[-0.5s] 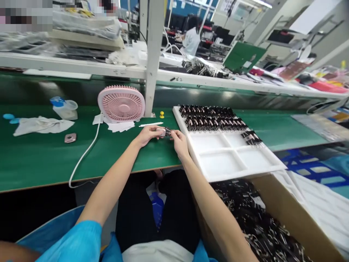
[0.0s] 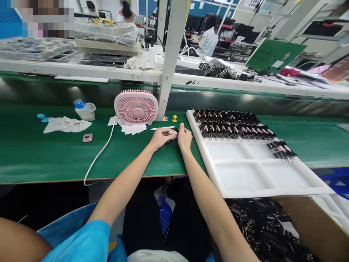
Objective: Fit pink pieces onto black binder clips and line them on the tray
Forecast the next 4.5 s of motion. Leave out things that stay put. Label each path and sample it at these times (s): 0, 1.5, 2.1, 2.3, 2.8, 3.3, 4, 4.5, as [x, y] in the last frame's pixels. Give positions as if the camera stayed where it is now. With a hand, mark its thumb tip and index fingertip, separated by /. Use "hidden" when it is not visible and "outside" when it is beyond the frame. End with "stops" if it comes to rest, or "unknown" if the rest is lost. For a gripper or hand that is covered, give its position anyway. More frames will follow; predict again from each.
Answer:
small pink square piece: [171, 132] [165, 121] [170, 125] [171, 126] [175, 130] [171, 133] stops
black binder clip: [176, 132] [163, 127] [165, 131] [165, 133] [168, 137] [164, 139] [165, 136] [163, 135]
black binder clip: hidden hidden hidden hidden [291, 226] [185, 135] [177, 133] [177, 135]
left hand: [178, 136]/[176, 132] [173, 123]/[167, 118] [178, 130]/[172, 122] [180, 130]/[173, 122] [181, 132]/[176, 128] [176, 133]/[174, 134] [175, 137]/[174, 136] [172, 138]/[174, 130]

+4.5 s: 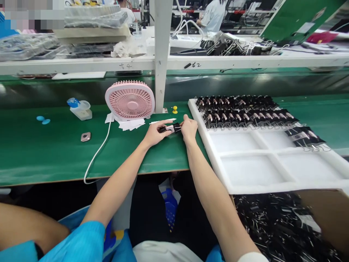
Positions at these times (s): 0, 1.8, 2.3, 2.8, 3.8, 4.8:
small pink square piece: [170, 129] [314, 132] [306, 132] [296, 135] stops
black binder clip: [162, 130] [306, 125] [301, 125] [290, 129] stops
black binder clip: [177, 128] [320, 138] [314, 137] [300, 141] stops
small pink square piece: [86, 137] hidden hidden [153, 117] [178, 130] [175, 128]
right hand: [186, 113]/[180, 123] [312, 132]/[308, 135] [312, 132]/[313, 131] [263, 199]/[265, 195] unknown

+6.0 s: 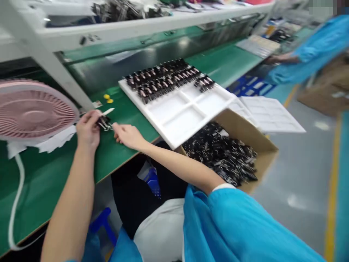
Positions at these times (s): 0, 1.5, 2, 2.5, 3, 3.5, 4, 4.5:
small pink square piece: [99, 115] [111, 117] [117, 127] [115, 124] [110, 121] [112, 125] [111, 124] [148, 107]
black binder clip: [104, 122] [110, 129] [113, 135] [107, 127] [100, 126] [103, 128] [103, 128] [140, 104]
black binder clip: hidden [211, 135] [128, 118] [120, 120] [120, 115] [120, 122] [119, 121] [152, 114]
left hand: [102, 115]/[98, 113] [112, 118]/[107, 115] [116, 130]/[117, 124] [116, 126]/[114, 121] [108, 123]/[107, 119] [111, 126]/[112, 120] [109, 125]/[109, 120] [91, 114]/[100, 117]
right hand: [112, 126]/[117, 139] [209, 131]/[213, 137] [126, 107]/[134, 120] [110, 106]/[118, 118] [122, 102]/[121, 114] [117, 106]/[119, 117] [114, 105]/[117, 118] [146, 104]/[146, 108]

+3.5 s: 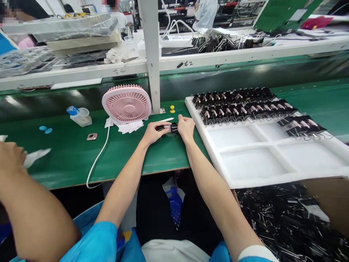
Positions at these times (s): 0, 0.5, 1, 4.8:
small pink square piece: [167, 128] [167, 127] [218, 127] [286, 126]
black binder clip: [160, 128] [160, 128] [215, 121] [277, 122]
black binder clip: [174, 128] [174, 127] [227, 137] [287, 133]
small pink square piece: [92, 136] [92, 136] [92, 136] [171, 125]
left hand: [170, 129]/[171, 125] [169, 128]/[170, 124] [162, 115]/[164, 119] [176, 127]/[171, 122]
right hand: [180, 114]/[177, 125] [179, 113]/[176, 124] [221, 124]/[215, 128] [344, 164]/[326, 160]

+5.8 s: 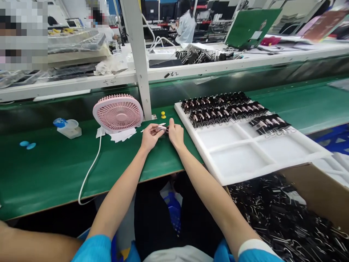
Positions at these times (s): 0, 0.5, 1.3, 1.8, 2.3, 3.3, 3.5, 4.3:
black binder clip: [167, 130] [166, 131] [167, 132] [165, 131] [159, 131] [161, 136] [160, 137] [154, 140]
left hand: [166, 131]/[160, 127] [167, 132]/[161, 127] [164, 129]/[159, 127] [165, 130]/[160, 127] [162, 125]/[156, 120] [169, 130]/[164, 124] [169, 130]/[164, 124] [161, 134]/[162, 131]
right hand: [170, 117]/[165, 130] [167, 118]/[167, 129] [172, 118]/[168, 128] [172, 118]/[168, 129] [176, 166]/[179, 178] [233, 181]/[239, 183] [237, 182]/[240, 184] [190, 119]/[186, 129]

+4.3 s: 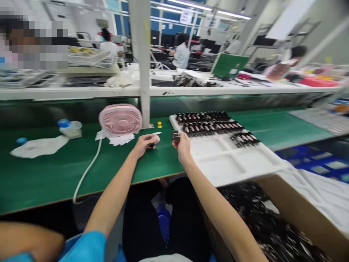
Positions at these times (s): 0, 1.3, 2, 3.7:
small pink square piece: [155, 138] [158, 143] [157, 144] [242, 137]
black binder clip: [151, 146] [151, 144] [151, 145] [238, 134]
black binder clip: [176, 136] [163, 144] [163, 144] [239, 140]
left hand: [158, 140]/[158, 139] [161, 145]/[161, 140] [159, 146]/[161, 141] [109, 141]/[102, 140]
right hand: [182, 130]/[178, 138] [171, 129]/[166, 140] [169, 130]/[165, 140] [237, 138]/[238, 139]

